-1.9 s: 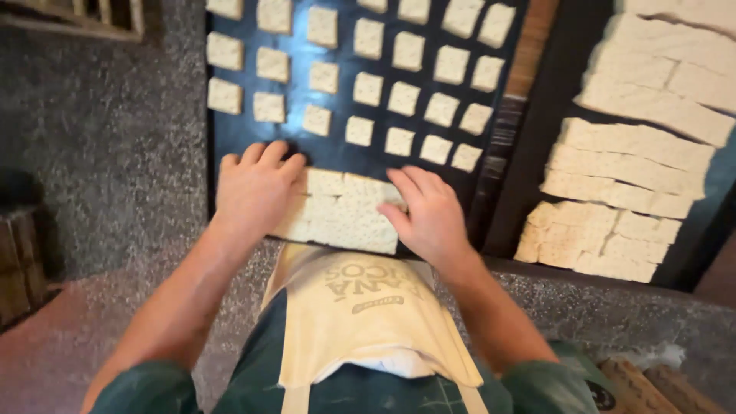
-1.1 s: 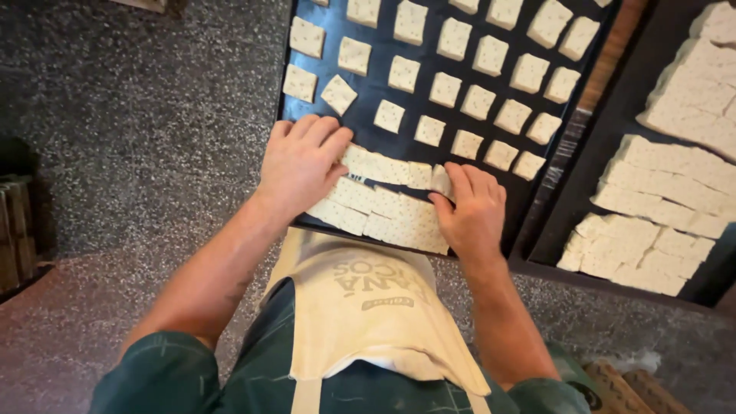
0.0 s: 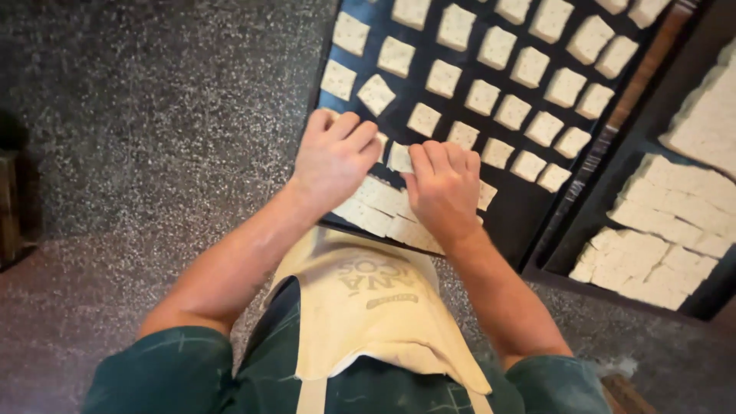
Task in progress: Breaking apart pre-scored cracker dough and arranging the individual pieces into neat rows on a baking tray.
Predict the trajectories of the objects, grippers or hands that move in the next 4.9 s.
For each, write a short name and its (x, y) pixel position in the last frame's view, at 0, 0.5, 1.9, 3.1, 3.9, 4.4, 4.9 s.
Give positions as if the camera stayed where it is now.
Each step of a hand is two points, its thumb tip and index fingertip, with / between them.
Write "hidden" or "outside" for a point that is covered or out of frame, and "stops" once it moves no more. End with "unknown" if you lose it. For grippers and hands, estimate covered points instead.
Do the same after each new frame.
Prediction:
square cracker dough piece: hidden (459, 180) (440, 171) stops
left hand: (382, 143)/(371, 147) (459, 181)/(447, 181) (386, 213)/(388, 196) (326, 182)/(326, 179) (327, 208)/(332, 197) (329, 202)/(329, 192) (350, 215)/(350, 204)
right hand: (401, 171)/(414, 149) (452, 195)/(477, 167) (448, 245)/(465, 216) (348, 200)/(353, 196) (349, 210)/(353, 199) (359, 208)/(372, 193) (369, 198)/(386, 186)

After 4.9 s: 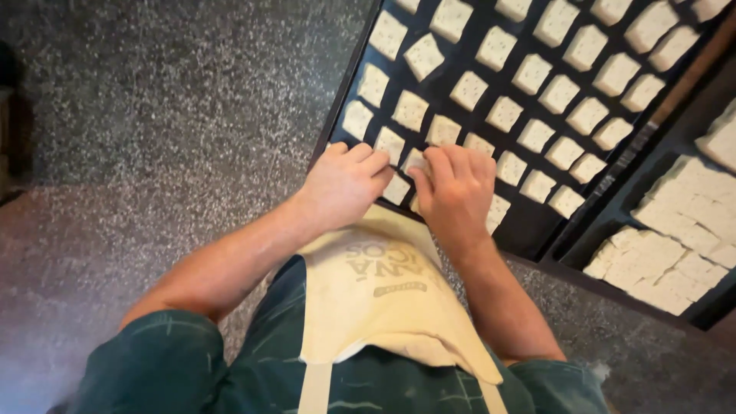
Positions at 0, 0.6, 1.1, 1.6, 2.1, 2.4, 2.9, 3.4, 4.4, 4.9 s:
square cracker dough piece: (566, 201) (566, 201) (566, 201) (577, 191) stops
square cracker dough piece: hidden hidden hidden hidden hidden hidden hidden hidden (539, 212) (558, 213)
left hand: (384, 181)/(386, 170) (522, 199)/(520, 193) (553, 127)/(566, 133) (599, 144)/(602, 147) (553, 159)/(550, 154) (607, 135)/(625, 133) (601, 117)/(639, 99) (576, 177)/(599, 143) (494, 206)/(494, 190) (498, 179)/(489, 182)
right hand: (408, 165)/(428, 154) (504, 217)/(527, 197) (599, 175)/(621, 154) (601, 195)/(608, 184) (554, 188)/(569, 171) (626, 169)/(650, 160) (622, 146)/(657, 119) (599, 182)/(627, 165) (540, 218)/(554, 216) (488, 205)/(502, 190)

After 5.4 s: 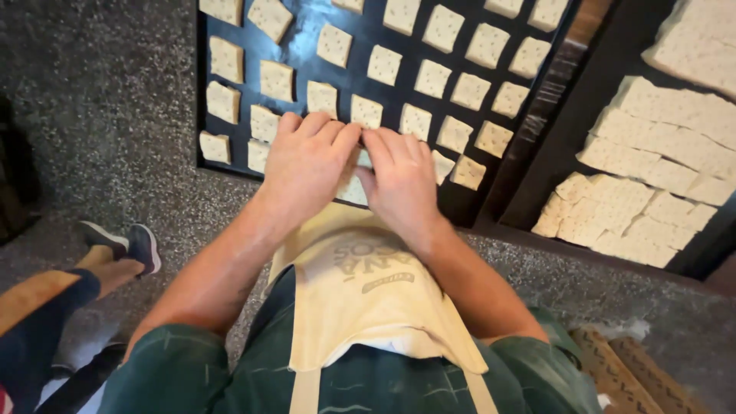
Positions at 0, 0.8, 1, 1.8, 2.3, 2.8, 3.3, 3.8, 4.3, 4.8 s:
square cracker dough piece: (363, 159) hidden hidden (399, 156) stops
square cracker dough piece: (468, 173) (434, 165) (468, 171) stops
square cracker dough piece: hidden hidden hidden hidden (361, 183) (355, 191) (381, 194) (388, 191) (394, 189) (394, 189)
left hand: (350, 143)/(353, 136) (378, 137)/(375, 141) (422, 155)/(418, 158) (392, 189)/(380, 191) (452, 204)/(438, 204) (344, 187)/(342, 184) (344, 178)/(345, 175) (241, 115)/(239, 108) (236, 156)/(233, 153) (236, 158)/(236, 156)
right hand: (353, 171)/(363, 135) (423, 164)/(438, 157) (458, 184)/(478, 166) (396, 212)/(407, 190) (462, 210)/(467, 202) (364, 194)/(365, 176) (376, 194)/(386, 183) (286, 137)/(296, 133) (271, 162)/(281, 158) (247, 138)/(227, 111)

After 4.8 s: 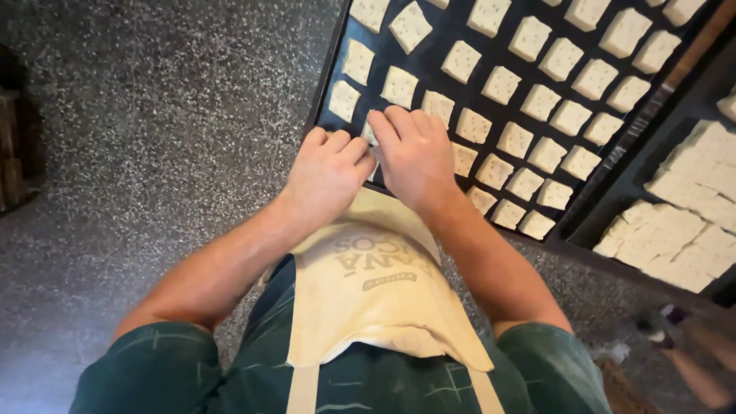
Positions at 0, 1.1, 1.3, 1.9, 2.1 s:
square cracker dough piece: (437, 107) (437, 107) (437, 107) (428, 85) (432, 88)
left hand: (368, 161)/(364, 158) (406, 155)/(404, 151) (379, 138)/(370, 133) (381, 79)/(398, 71) (397, 3)/(397, 13)
right hand: (376, 142)/(371, 116) (451, 173)/(462, 163) (430, 121)/(439, 113) (430, 89)/(434, 84) (398, 105)/(408, 113)

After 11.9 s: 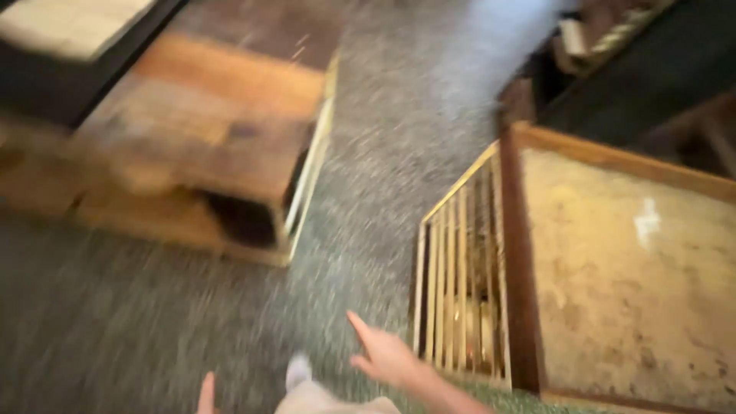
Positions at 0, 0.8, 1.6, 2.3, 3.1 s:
black baking tray with scored dough slabs: hidden outside (502, 363) (150, 202) (81, 176)
left hand: (224, 394)/(217, 373) outside outside (92, 271)/(108, 286) (109, 214)/(115, 226)
right hand: (352, 361)/(349, 312) outside (536, 327)/(527, 309) (332, 289)/(334, 307) (293, 272)/(294, 289)

